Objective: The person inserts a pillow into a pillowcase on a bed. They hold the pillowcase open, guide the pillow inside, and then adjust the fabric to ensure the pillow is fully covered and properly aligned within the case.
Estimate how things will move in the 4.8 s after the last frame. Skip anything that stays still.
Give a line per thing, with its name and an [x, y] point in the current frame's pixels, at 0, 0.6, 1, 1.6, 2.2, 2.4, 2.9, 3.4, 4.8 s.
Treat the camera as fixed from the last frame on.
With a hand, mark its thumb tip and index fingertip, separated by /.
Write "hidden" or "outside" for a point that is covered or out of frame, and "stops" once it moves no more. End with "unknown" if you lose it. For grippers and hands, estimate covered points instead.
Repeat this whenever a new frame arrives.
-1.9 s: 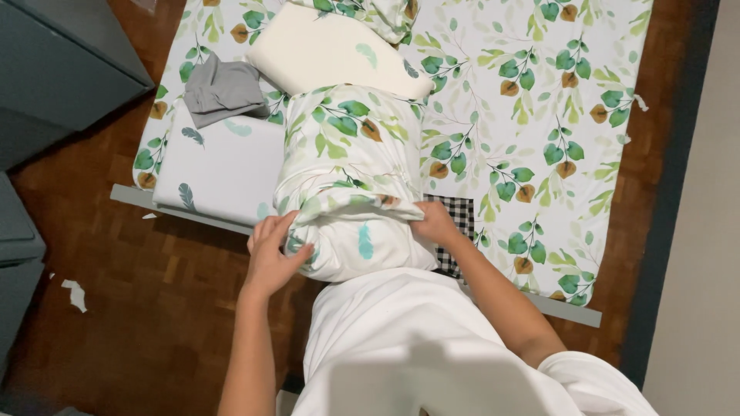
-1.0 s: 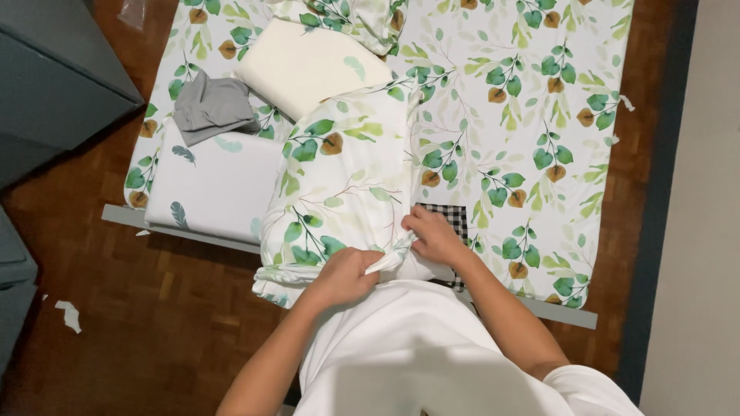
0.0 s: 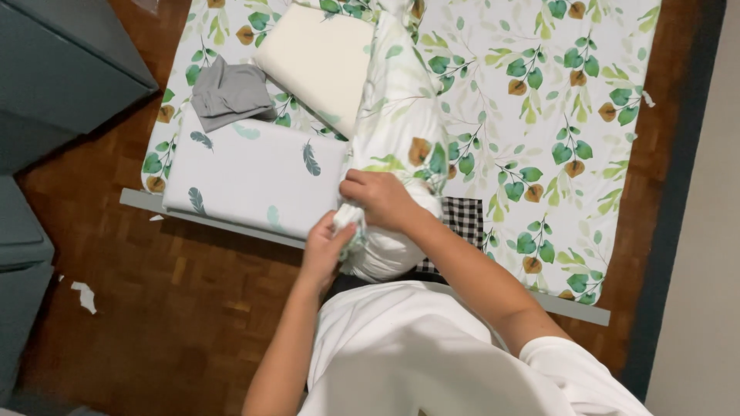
pillow in leaf-print pillowcase: [395, 150] [368, 159] [353, 158] [342, 179] [351, 179] [343, 183] [334, 180] [357, 185] [380, 162]
left hand: [356, 227]/[354, 220] [327, 244]/[316, 226] [330, 237]/[318, 232] [297, 295]/[290, 272] [386, 271]/[388, 256] [383, 310]/[386, 301] [336, 205]/[318, 182] [371, 217]/[347, 194] [375, 148]/[378, 121]
right hand: [347, 196]/[346, 194] [385, 227]/[393, 203] [352, 252]/[349, 252] [375, 276]/[380, 269] [351, 193]/[346, 170] [333, 190]/[332, 165] [341, 177]/[359, 147] [378, 163]/[386, 139] [485, 181]/[482, 186]

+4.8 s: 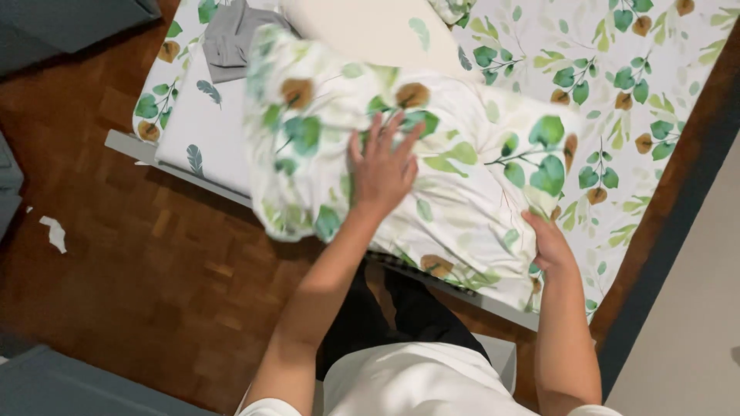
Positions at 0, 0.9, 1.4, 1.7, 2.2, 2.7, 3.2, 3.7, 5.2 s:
pillow in leaf-print pillowcase: [410, 168] [410, 190] [415, 173] [418, 186] [408, 186] [406, 184] [469, 131] [449, 121] outside
left hand: [412, 156]/[423, 126] [319, 216]/[312, 215] [201, 165]/[208, 167] [351, 183]/[346, 167] [353, 216]/[348, 193] [419, 210]/[397, 213] [411, 130]/[385, 93] [463, 182]/[466, 157] outside
right hand: [524, 209]/[517, 212] [376, 251]/[389, 224] [431, 236]/[432, 235] [396, 244]/[394, 242] [459, 245]/[478, 232] [498, 236]/[489, 234] [487, 277]/[464, 275] [502, 188]/[516, 174] [716, 91]/outside

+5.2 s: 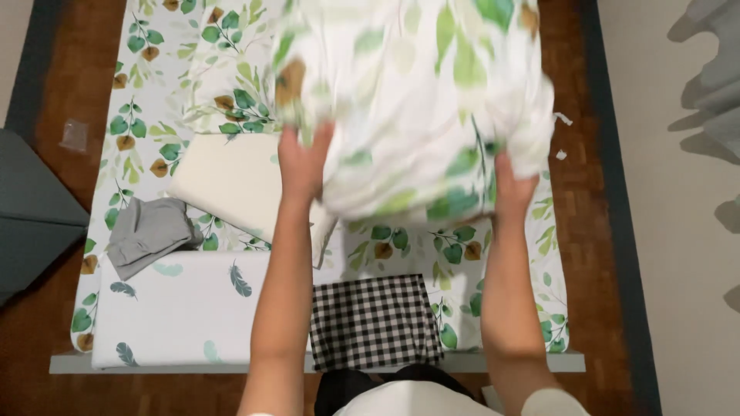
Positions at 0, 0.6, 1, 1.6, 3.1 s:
pillow in leaf-print pillowcase: [410, 98] [396, 64] stops
white feather-print pillow: [185, 310] [185, 310] [185, 310] [196, 315] [178, 334]
gray pillowcase: [150, 233] [150, 233] [150, 233] [178, 226] [122, 315]
left hand: [332, 123]/[310, 111] [309, 310]/[301, 305] [249, 340]/[243, 336] [155, 348]/[147, 352] [151, 348]/[164, 350]
right hand: [497, 158]/[514, 143] [378, 272]/[381, 264] [298, 312]/[302, 297] [193, 267]/[174, 243] [181, 316]/[179, 320]

